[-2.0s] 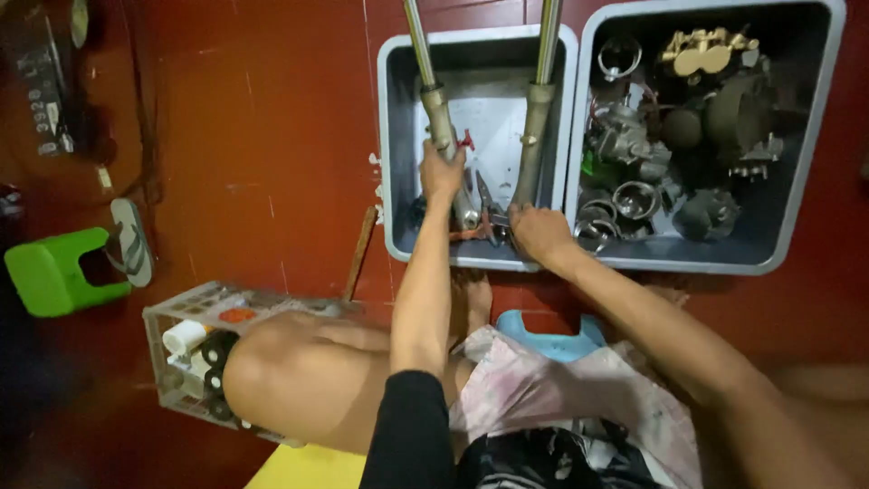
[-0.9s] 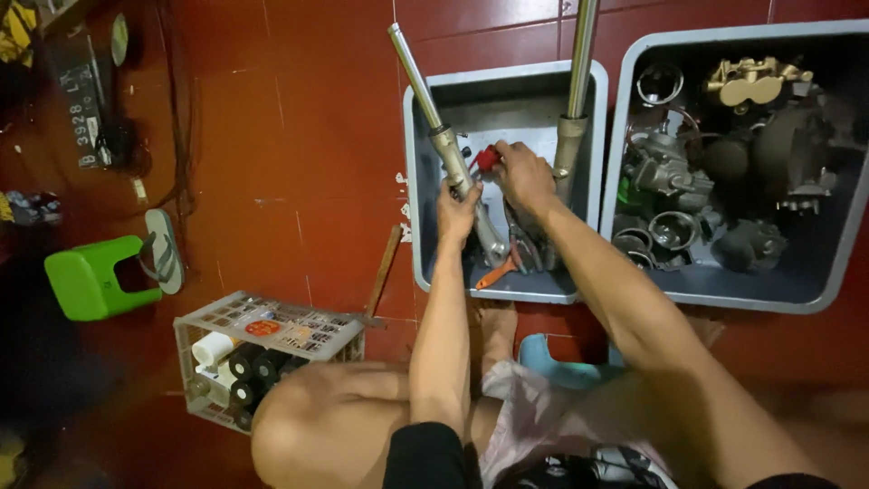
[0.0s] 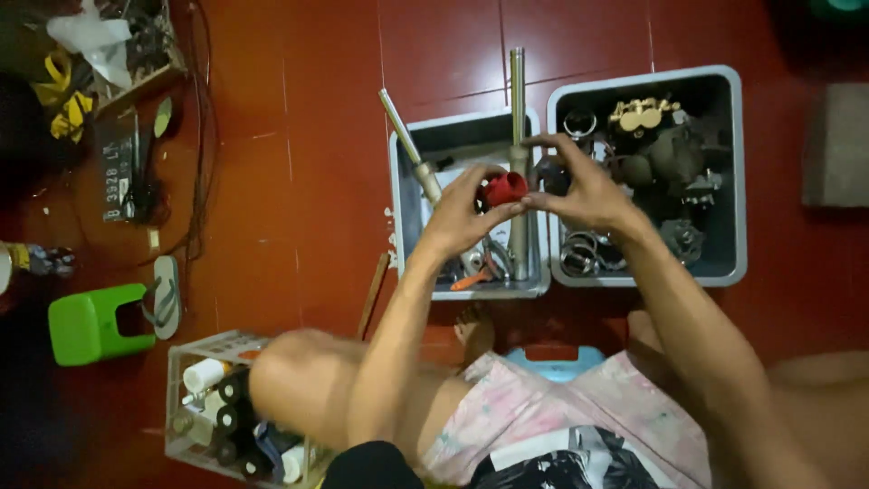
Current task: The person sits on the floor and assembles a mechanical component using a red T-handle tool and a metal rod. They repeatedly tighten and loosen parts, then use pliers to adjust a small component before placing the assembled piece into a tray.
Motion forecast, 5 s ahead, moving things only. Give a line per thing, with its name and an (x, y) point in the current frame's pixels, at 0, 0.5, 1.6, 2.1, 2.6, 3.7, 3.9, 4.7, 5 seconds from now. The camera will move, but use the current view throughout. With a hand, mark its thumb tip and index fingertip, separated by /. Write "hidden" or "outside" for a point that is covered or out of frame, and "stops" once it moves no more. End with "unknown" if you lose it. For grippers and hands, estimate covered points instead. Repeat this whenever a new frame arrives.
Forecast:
motorcycle fork tube: (426, 178) (426, 178) (426, 178) (426, 178) (426, 178) (457, 179) (483, 206) (521, 221) (524, 220)
red T-handle tool: (504, 189) (457, 189) (446, 214) (448, 210) (486, 223) (556, 134) (596, 130) (571, 202) (562, 203)
left hand: (521, 208)/(508, 171) (469, 206)/(446, 174) (426, 217)/(432, 191) (429, 210)/(439, 190) (497, 244)/(482, 207) (479, 178)/(469, 178) (503, 209)/(495, 209) (535, 231)/(526, 210) (541, 229)/(534, 216)
right hand: (523, 203)/(523, 142) (592, 194)/(612, 190) (497, 236)/(504, 269) (497, 234)/(498, 260) (478, 248)/(471, 213) (582, 172)/(569, 156) (628, 155)/(614, 125) (665, 209)/(597, 166) (625, 205)/(599, 177)

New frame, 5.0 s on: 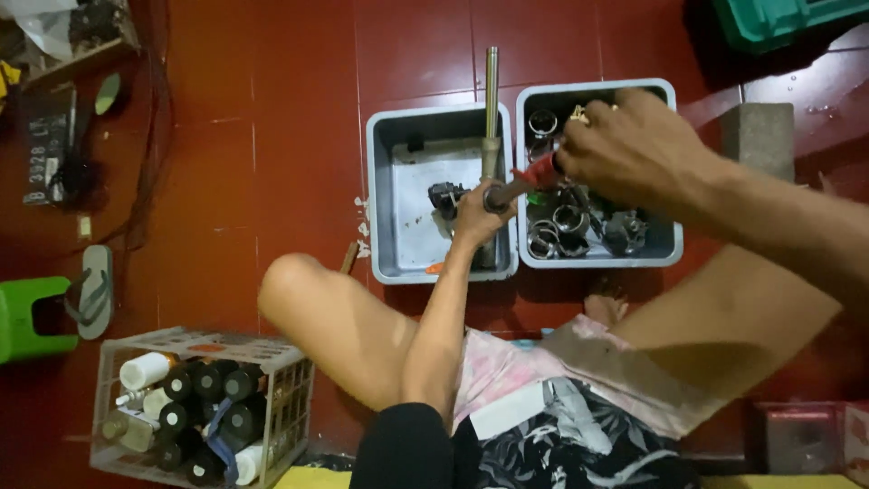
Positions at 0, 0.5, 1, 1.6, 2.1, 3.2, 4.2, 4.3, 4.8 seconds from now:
motorcycle fork tube: (500, 196) (490, 183) (475, 186) (472, 175) (439, 211) (441, 218) (453, 206) (452, 211) (467, 212)
red T-handle tool: (539, 173) (505, 168) (475, 177) (470, 162) (436, 211) (440, 219) (449, 202) (449, 206) (466, 206)
left hand: (513, 207)/(507, 196) (526, 185)/(515, 162) (494, 187)/(468, 176) (496, 205)/(484, 150) (426, 192)/(442, 207) (406, 202)/(442, 212) (415, 197)/(449, 200) (462, 197)/(452, 196) (436, 205)/(474, 202)
right hand: (598, 166)/(575, 142) (554, 165)/(556, 180) (486, 227)/(493, 167) (480, 183)/(456, 158) (455, 239)/(465, 212) (461, 240)/(470, 225) (481, 218)/(482, 215) (474, 227)/(483, 220) (486, 186)/(504, 187)

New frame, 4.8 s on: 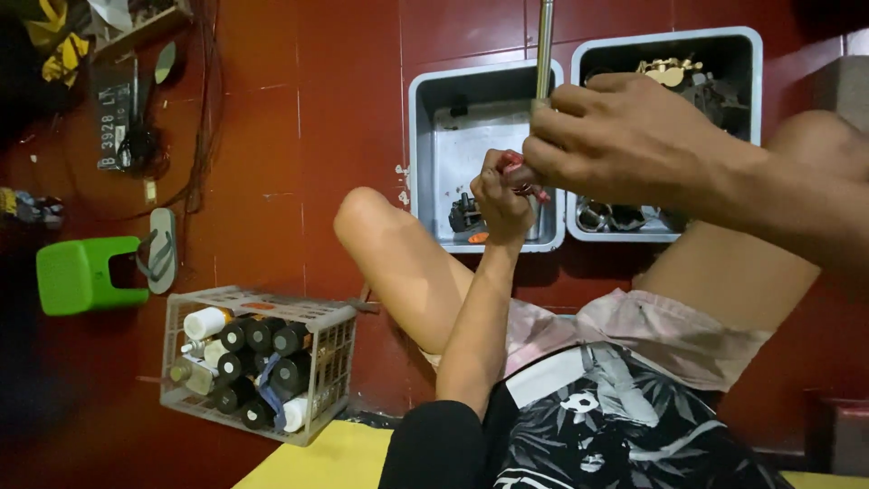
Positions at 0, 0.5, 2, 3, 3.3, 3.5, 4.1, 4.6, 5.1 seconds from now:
motorcycle fork tube: (517, 179) (531, 176) (583, 157) (576, 155) (558, 155) (547, 155) (549, 151) (552, 158) (538, 153)
red T-handle tool: (517, 171) (534, 171) (584, 151) (575, 148) (571, 141) (559, 143) (557, 134) (557, 144) (542, 140)
left hand: (485, 171)/(524, 168) (510, 163)/(532, 173) (564, 132)/(584, 153) (561, 118)/(593, 150) (540, 124)/(558, 166) (531, 124)/(553, 161) (528, 118)/(563, 150) (537, 125)/(565, 159) (516, 121)/(548, 157)
right hand: (541, 148)/(562, 150) (617, 138)/(536, 145) (581, 141)/(645, 123) (665, 165)/(594, 158) (609, 155)/(595, 106) (582, 179)/(567, 104) (587, 135)/(607, 144) (606, 145)/(561, 152) (555, 162)/(535, 115)

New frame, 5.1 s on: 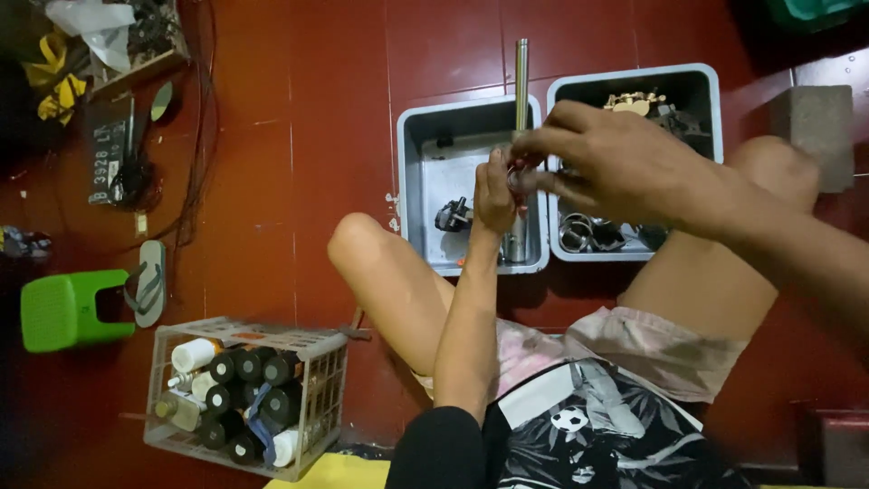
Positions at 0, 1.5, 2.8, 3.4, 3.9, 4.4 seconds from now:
motorcycle fork tube: (517, 181) (528, 177) (502, 166) (519, 184) (520, 185) (512, 186)
red T-handle tool: (520, 168) (532, 168) (507, 149) (528, 185) (528, 166) (522, 162)
left hand: (496, 152)/(527, 184) (501, 162)/(535, 166) (484, 165)/(502, 174) (518, 168)/(517, 182) (490, 177)/(523, 177) (493, 170)/(519, 182)
right hand: (532, 188)/(512, 146) (575, 156)/(531, 149) (507, 165)/(511, 164) (555, 170)/(521, 189) (517, 171)/(531, 147) (503, 162)/(512, 129)

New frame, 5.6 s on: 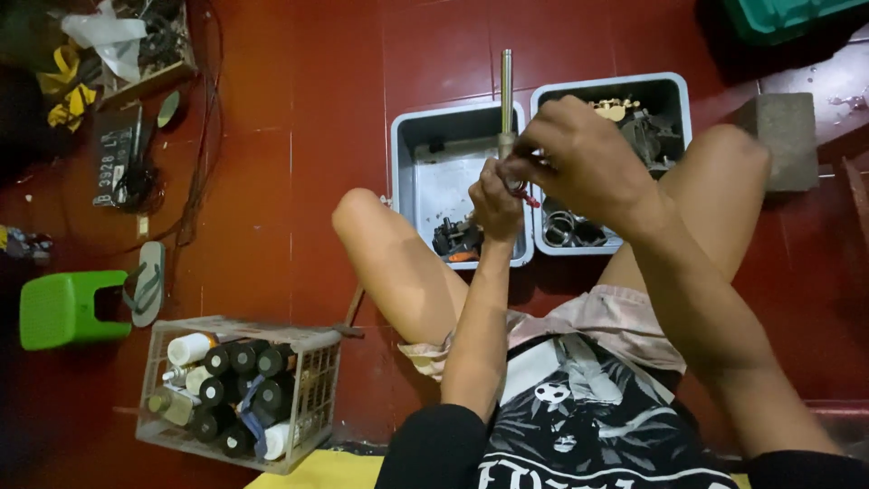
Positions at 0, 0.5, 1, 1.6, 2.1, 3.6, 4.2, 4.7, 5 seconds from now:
motorcycle fork tube: (512, 182) (508, 169) (503, 170) (482, 148) (452, 142) (481, 122) (469, 124) (481, 125) (482, 125)
red T-handle tool: (517, 182) (507, 157) (502, 155) (484, 135) (446, 127) (475, 110) (467, 102) (480, 105) (481, 102)
left hand: (487, 171)/(505, 183) (483, 161)/(509, 172) (474, 160)/(502, 171) (494, 135)/(485, 140) (459, 119)/(460, 124) (509, 111)/(489, 92) (496, 115)/(480, 111) (505, 121)/(476, 99) (510, 114)/(493, 104)
right hand: (507, 169)/(521, 150) (520, 159)/(533, 114) (514, 144)/(507, 144) (472, 122)/(482, 111) (450, 113)/(434, 93) (459, 77)/(481, 92) (489, 44)/(482, 21) (451, 97)/(474, 77) (466, 38)/(466, 47)

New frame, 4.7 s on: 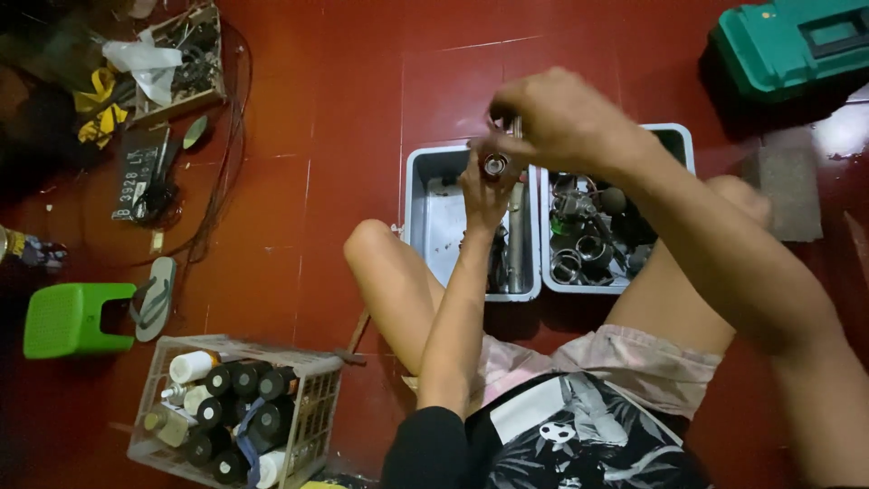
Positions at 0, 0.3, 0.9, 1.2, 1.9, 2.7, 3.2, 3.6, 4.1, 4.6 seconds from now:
red T-handle tool: (497, 147) (497, 143) (500, 146) (499, 143) (500, 141) (487, 142) stops
left hand: (518, 162)/(492, 140) (524, 156)/(508, 145) (526, 158)/(509, 146) (526, 161)/(508, 152) (526, 161)/(506, 143) (510, 157)/(501, 152) stops
right hand: (472, 139)/(493, 122) (491, 89)/(489, 95) (493, 96)/(470, 111) (498, 84)/(485, 106) (492, 142)/(505, 110) (493, 161)/(496, 153) (490, 166)/(483, 141) (489, 166)/(486, 140) (489, 158)/(483, 148) (492, 165)/(481, 140)

